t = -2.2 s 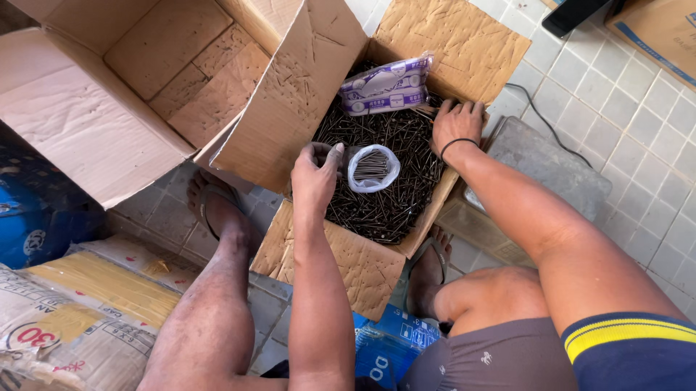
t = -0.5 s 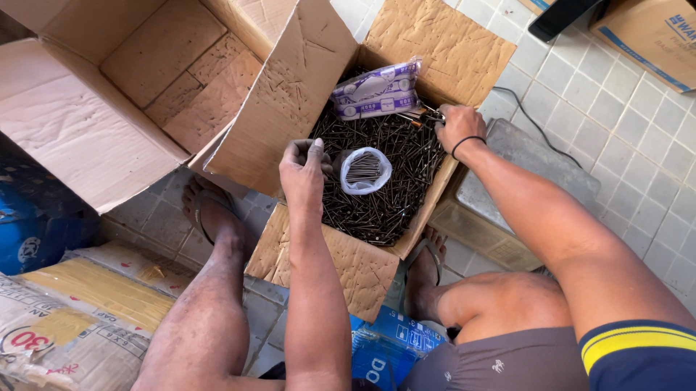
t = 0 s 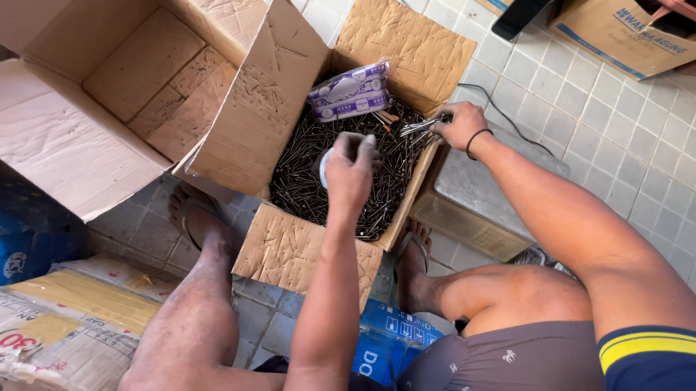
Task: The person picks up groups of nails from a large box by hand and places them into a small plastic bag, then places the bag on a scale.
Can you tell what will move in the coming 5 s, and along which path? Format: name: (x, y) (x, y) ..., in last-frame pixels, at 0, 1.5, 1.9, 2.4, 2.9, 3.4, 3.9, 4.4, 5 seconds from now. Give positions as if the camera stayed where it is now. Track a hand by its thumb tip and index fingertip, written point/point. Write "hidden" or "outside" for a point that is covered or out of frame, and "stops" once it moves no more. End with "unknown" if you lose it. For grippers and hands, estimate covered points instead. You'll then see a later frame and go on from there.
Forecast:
bunch of dark nails: (422, 127) (391, 171) (387, 177) (390, 171) (383, 172) (385, 144) (394, 144) (393, 146) (393, 163)
left hand: (371, 141)/(373, 147) (381, 159)/(400, 181) (374, 160)/(390, 167) (395, 161)/(405, 173) (386, 160)/(391, 170) (394, 150)/(388, 148) (401, 157)/(388, 153) (407, 158)/(387, 144) (391, 143)/(404, 141)
right hand: (435, 130)/(429, 124) (381, 187)/(382, 156) (377, 175)/(373, 159) (388, 152)/(365, 147) (388, 136)/(380, 124) (393, 137)/(359, 159) (396, 181)/(374, 166) (380, 177)/(375, 176) (374, 186)/(376, 187)

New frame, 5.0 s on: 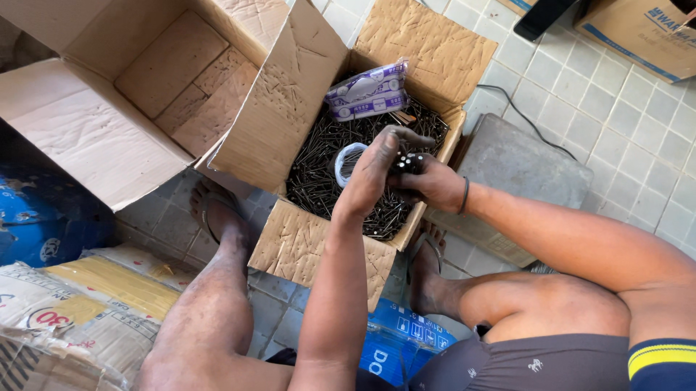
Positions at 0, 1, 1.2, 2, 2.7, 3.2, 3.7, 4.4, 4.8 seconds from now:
bunch of dark nails: (408, 163) (396, 149) (399, 152) (411, 176) (413, 179) (410, 184) (414, 173) (407, 173) (380, 164)
left hand: (407, 142)/(420, 141) (386, 142)/(398, 120) (389, 146)/(390, 118) (424, 153)/(430, 160) (404, 152)/(418, 161) (408, 165)/(416, 174) (395, 159)/(396, 173) (397, 157)/(396, 165) (369, 155)/(367, 160)
right hand: (388, 186)/(391, 187) (388, 165)/(387, 174) (383, 171)/(382, 167) (378, 197)/(386, 200) (416, 196)/(424, 194) (415, 198)/(419, 180) (416, 195)/(417, 183) (414, 190)/(406, 184) (388, 181)/(385, 179)

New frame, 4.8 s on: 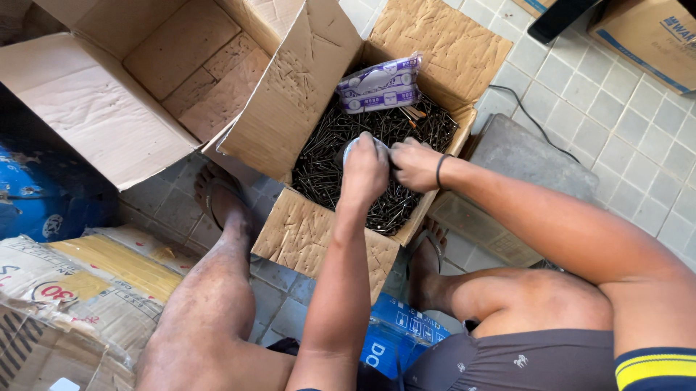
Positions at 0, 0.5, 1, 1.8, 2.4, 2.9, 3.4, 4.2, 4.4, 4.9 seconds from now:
bunch of dark nails: (389, 159) (362, 139) (361, 158) (375, 157) (367, 159) hidden hidden hidden hidden hidden
left hand: (380, 150)/(376, 155) (327, 124)/(325, 133) (355, 167)/(352, 168) (363, 166)/(353, 165) (356, 167)/(352, 164) (353, 165)/(349, 161) (360, 166)/(348, 159) (344, 144)/(339, 154) (339, 142)/(335, 152) (336, 139)/(335, 147)
right hand: (396, 177)/(393, 175) (355, 154)/(362, 151) (353, 167)/(360, 161) (386, 157)/(389, 152) (372, 154)/(373, 154) (368, 157)/(365, 158) (387, 122)/(391, 126) (422, 157)/(425, 159) (427, 161)/(435, 160) (424, 155)/(433, 154)

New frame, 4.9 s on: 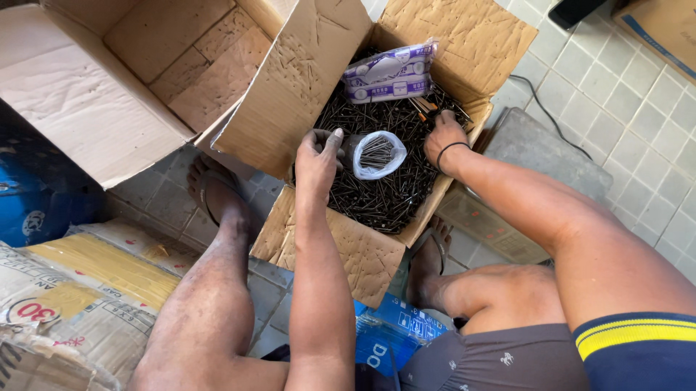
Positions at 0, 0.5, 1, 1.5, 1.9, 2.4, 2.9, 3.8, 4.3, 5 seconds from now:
bunch of dark nails: hidden hidden hidden hidden (411, 131) (423, 113) (376, 153) (390, 152) (406, 130) (404, 128)
left hand: (341, 133)/(339, 142) (336, 131)/(335, 137) (333, 126)/(334, 132) (335, 128)/(337, 134) (339, 128)/(340, 134) (361, 119)/(370, 112) (362, 121)/(378, 120) (381, 122)/(393, 137) (340, 125)/(366, 115) (379, 114)/(394, 110)
right hand: (431, 149)/(441, 148) (430, 152)/(437, 152) (431, 159)/(439, 156) (435, 157)/(444, 152) (415, 137)/(420, 142) (419, 129)/(409, 129) (375, 189)/(364, 165) (386, 178)/(380, 177) (390, 127)/(386, 138) (379, 149)/(381, 152)

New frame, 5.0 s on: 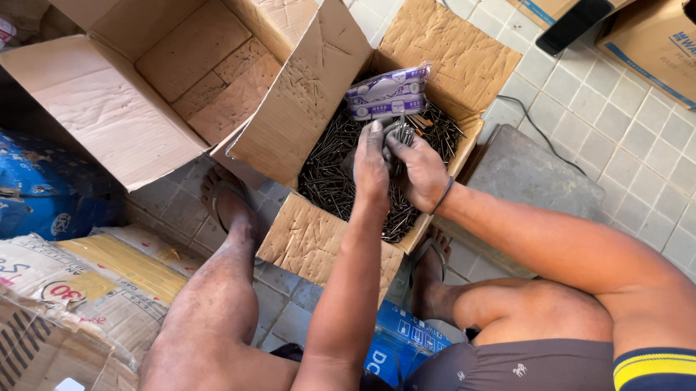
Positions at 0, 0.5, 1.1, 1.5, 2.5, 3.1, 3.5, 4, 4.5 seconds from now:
small clear plastic bag: (380, 165) (380, 165) (380, 165) (380, 165) (371, 161) (376, 165) (376, 162) (380, 162) (437, 157)
bunch of dark nails: (400, 138) (395, 168) (397, 164) (402, 154) hidden hidden hidden hidden hidden
left hand: (377, 125)/(392, 122) (391, 146)/(396, 149) (399, 151)/(399, 153) (361, 148)/(343, 147) (362, 172)/(359, 178) (365, 172)/(359, 176) (368, 173)/(367, 173) (365, 173)/(359, 172) (422, 151)/(417, 148)
right hand: (378, 157)/(380, 160) (372, 184)/(376, 182) (374, 183)/(380, 179) (388, 169)/(388, 163) (367, 168)/(362, 164) (384, 169)/(389, 163) (393, 166)/(399, 168) (384, 165)/(393, 158) (460, 154)/(461, 149)

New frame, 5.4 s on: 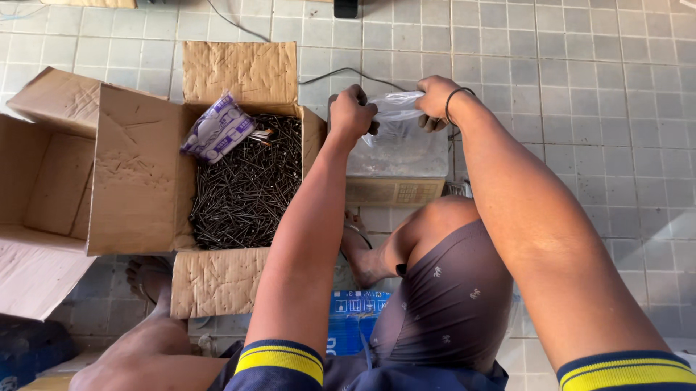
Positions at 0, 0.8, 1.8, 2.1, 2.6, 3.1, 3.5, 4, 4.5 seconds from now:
small clear plastic bag: (395, 114) (388, 128) (384, 121) (386, 121) (389, 120) (382, 124) (382, 128) (383, 128) (315, 133)
left hand: (373, 112)/(367, 109) (378, 123)/(358, 119) (374, 128)/(363, 119) (375, 129)/(366, 138) (381, 127)/(377, 133) (370, 138)/(368, 143) (374, 130)/(360, 146) (377, 132)/(370, 126) (307, 146)/(303, 156)
right hand: (418, 112)/(408, 109) (394, 134)/(406, 117) (383, 126)/(404, 116) (390, 126)/(412, 129) (405, 117)/(417, 117) (409, 121)/(410, 122) (383, 130)/(399, 107) (384, 132)/(395, 121) (310, 130)/(321, 115)

